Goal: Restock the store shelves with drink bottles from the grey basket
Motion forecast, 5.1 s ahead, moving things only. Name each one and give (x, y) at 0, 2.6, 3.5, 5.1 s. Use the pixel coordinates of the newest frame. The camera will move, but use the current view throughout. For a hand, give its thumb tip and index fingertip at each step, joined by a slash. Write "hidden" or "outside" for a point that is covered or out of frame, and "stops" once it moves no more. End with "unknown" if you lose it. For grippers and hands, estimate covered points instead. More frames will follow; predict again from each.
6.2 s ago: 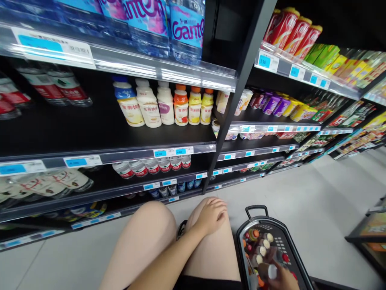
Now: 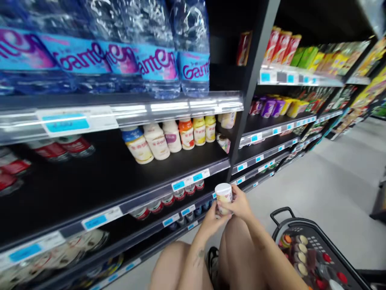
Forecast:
cream porridge cup with white lid: (224, 198) (255, 111) stops
left hand: (231, 208)/(226, 196) (264, 232)/(264, 221) (265, 230)/(265, 220) (262, 221)/(266, 215)
right hand: (218, 200)/(223, 187) outside (315, 278)/(306, 259) (313, 256)/(319, 266)

